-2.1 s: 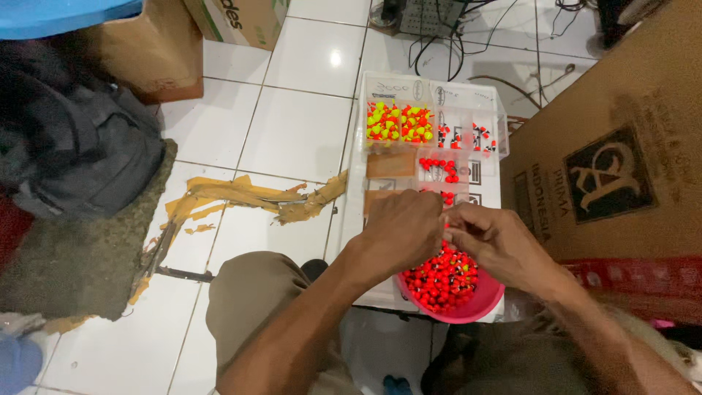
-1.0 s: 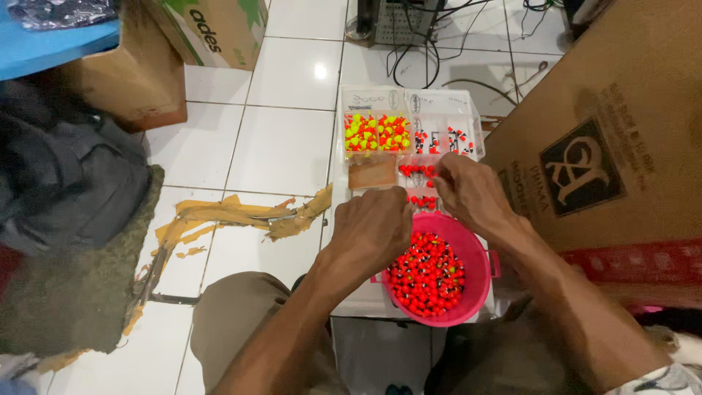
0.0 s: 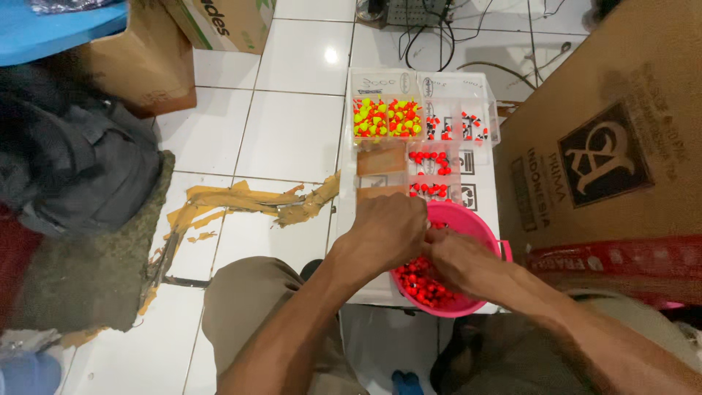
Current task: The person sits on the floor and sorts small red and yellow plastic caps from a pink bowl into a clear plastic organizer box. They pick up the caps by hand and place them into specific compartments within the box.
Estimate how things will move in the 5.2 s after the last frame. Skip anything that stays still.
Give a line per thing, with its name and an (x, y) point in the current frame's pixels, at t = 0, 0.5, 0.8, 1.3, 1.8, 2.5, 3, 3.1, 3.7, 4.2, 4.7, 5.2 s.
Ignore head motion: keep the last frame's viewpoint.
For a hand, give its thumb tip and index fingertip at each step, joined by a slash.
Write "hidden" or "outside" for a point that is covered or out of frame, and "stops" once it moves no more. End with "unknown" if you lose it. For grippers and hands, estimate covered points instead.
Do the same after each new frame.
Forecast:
small red cap: hidden hidden hidden (443, 212) (452, 208) (450, 158) hidden hidden hidden hidden hidden hidden
small red cap: hidden hidden hidden hidden hidden hidden hidden hidden hidden (446, 213) (446, 183) (436, 156)
left hand: (422, 228)/(410, 229) (414, 225)/(410, 223) (415, 231)/(410, 218) (424, 220)/(422, 228) (455, 224)/(447, 224) (415, 187)/(409, 203) (411, 178)/(411, 186) (409, 170)/(408, 166) (410, 148)/(413, 138) (438, 207)/(431, 217) (439, 177)/(437, 187) (415, 153)/(418, 163)
right hand: (433, 272)/(428, 259) (439, 257)/(431, 254) (430, 251)/(427, 250) (438, 225)/(441, 219) (451, 198)/(454, 209) (453, 168)/(448, 157) (454, 172)/(440, 163) (445, 201)/(434, 193) (443, 257)/(434, 254) (438, 229)/(435, 203) (443, 194)/(444, 184) (448, 161)/(446, 158)

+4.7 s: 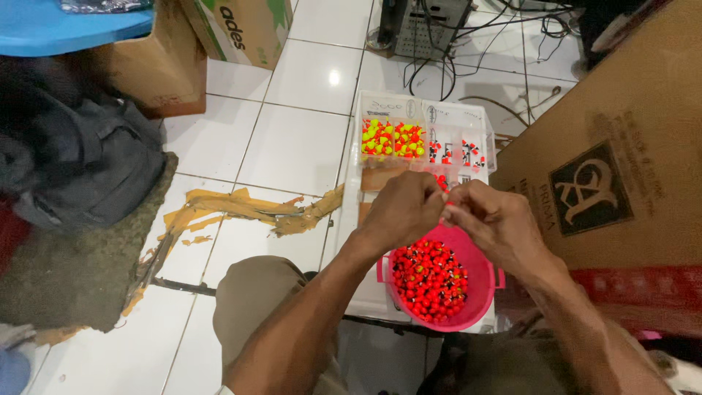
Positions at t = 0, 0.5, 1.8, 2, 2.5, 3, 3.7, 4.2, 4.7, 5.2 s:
small red cap: (449, 203) (438, 179) hidden hidden hidden hidden hidden hidden hidden hidden
small red cap: hidden hidden hidden hidden hidden (447, 203) (441, 178) hidden hidden hidden
left hand: (442, 197)/(439, 206) (424, 173)/(425, 182) (425, 167)/(427, 180) (423, 169)/(426, 178) (433, 197)/(428, 209) (441, 202)/(440, 209) (427, 172)/(423, 186) (422, 166)/(421, 179) (420, 161)/(422, 176) (422, 168)/(421, 181)
right hand: (444, 213)/(446, 204) (448, 185)/(447, 182) (413, 298)/(409, 281) (415, 282)/(408, 278) (444, 252)/(429, 248) (456, 198)/(451, 193) (447, 186)/(446, 176) (437, 207)/(430, 201) (405, 290)/(400, 279) (420, 269)/(409, 262)

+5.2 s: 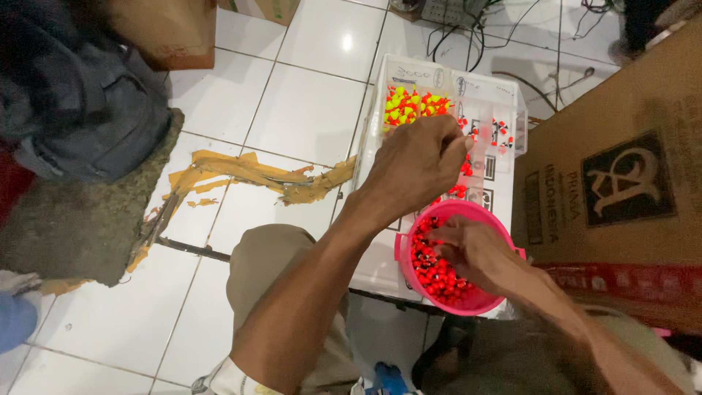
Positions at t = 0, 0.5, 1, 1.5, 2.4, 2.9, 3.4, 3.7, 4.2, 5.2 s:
small red cap: hidden (474, 199) (487, 179) hidden hidden hidden hidden hidden hidden hidden
small red cap: hidden hidden hidden hidden hidden hidden hidden (469, 207) (490, 175) (467, 157)
left hand: (463, 142)/(458, 157) (468, 179)/(455, 201) (481, 177)/(472, 190) (465, 136)/(462, 153) (457, 122)/(465, 135) (462, 127)/(469, 141) (461, 129)/(468, 144) (469, 157)/(464, 169) (484, 182)/(481, 186) (468, 141)/(469, 146)
right hand: (439, 250)/(427, 242) (453, 215)/(455, 191) (482, 196)/(489, 165) (483, 163)/(482, 159) (441, 226)/(431, 218) (424, 261)/(421, 253) (435, 256)/(435, 250) (459, 221)/(453, 218) (494, 173)/(488, 169) (474, 160)/(471, 158)

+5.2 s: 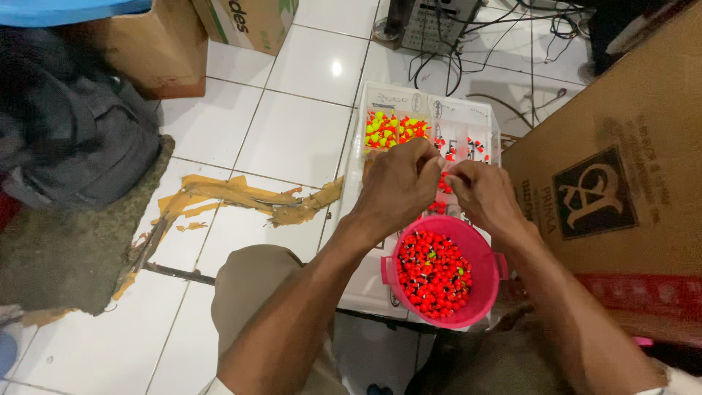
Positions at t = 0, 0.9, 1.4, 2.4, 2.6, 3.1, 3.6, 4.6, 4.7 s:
left hand: (437, 162)/(439, 166) (434, 162)/(437, 167) (436, 163)/(440, 171) (445, 180)/(440, 191) (444, 183)/(439, 194) (466, 213)/(437, 220) (444, 160)/(444, 167) (435, 160)/(438, 170) (438, 156)/(438, 167)
right hand: (451, 179)/(448, 177) (409, 283)/(405, 277) (430, 265)/(423, 265) (415, 282)/(415, 280) (412, 280)/(413, 279) (463, 216)/(466, 219) (465, 181)/(461, 176) (417, 271)/(404, 264) (413, 281)/(406, 272)

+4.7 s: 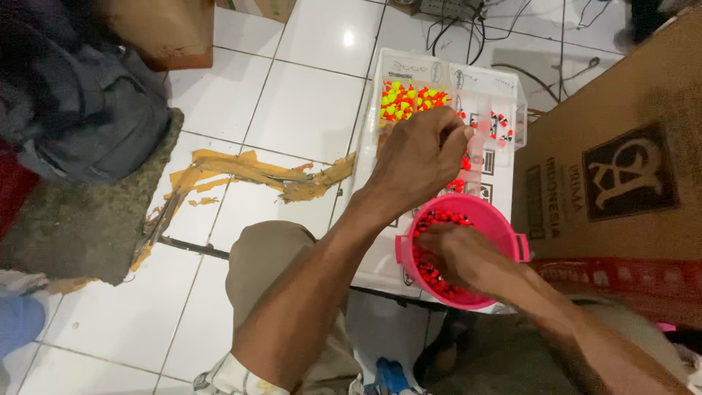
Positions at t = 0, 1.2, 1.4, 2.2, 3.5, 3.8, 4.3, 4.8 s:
small red cap: hidden (481, 183) (486, 170) (475, 149) hidden hidden hidden hidden
small red cap: hidden hidden hidden hidden hidden (479, 199) (496, 171) (476, 161)
left hand: (465, 128)/(463, 140) (470, 179)/(456, 191) (473, 160)/(450, 178) (486, 135)/(478, 152) (491, 131)/(481, 147) (484, 164)/(474, 179) (478, 182)/(475, 189) (475, 147)/(466, 161)
right hand: (429, 260)/(421, 251) (477, 191)/(485, 187) (487, 179)/(484, 171) (481, 154)/(476, 152) (437, 248)/(432, 244) (475, 213)/(477, 201) (494, 180)/(494, 173) (490, 162)/(487, 157)

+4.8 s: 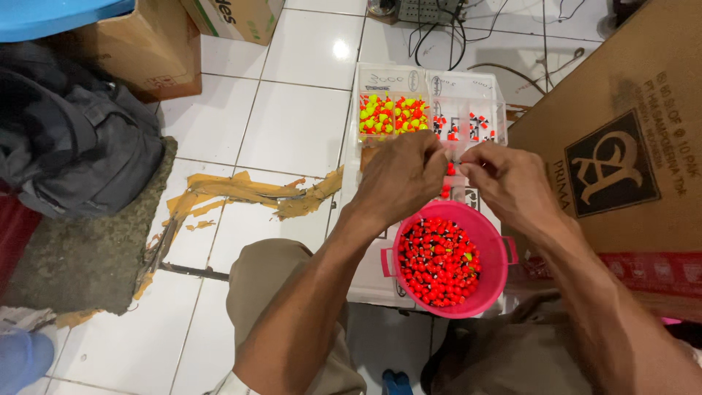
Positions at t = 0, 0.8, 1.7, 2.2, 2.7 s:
left hand: (442, 157)/(437, 171) (440, 148)/(437, 164) (443, 152)/(439, 168) (437, 171)/(439, 184) (449, 172)/(437, 186)
right hand: (465, 169)/(462, 164) (457, 175)/(449, 170) (425, 254)/(419, 252) (470, 182)/(468, 187) (468, 175)/(462, 165)

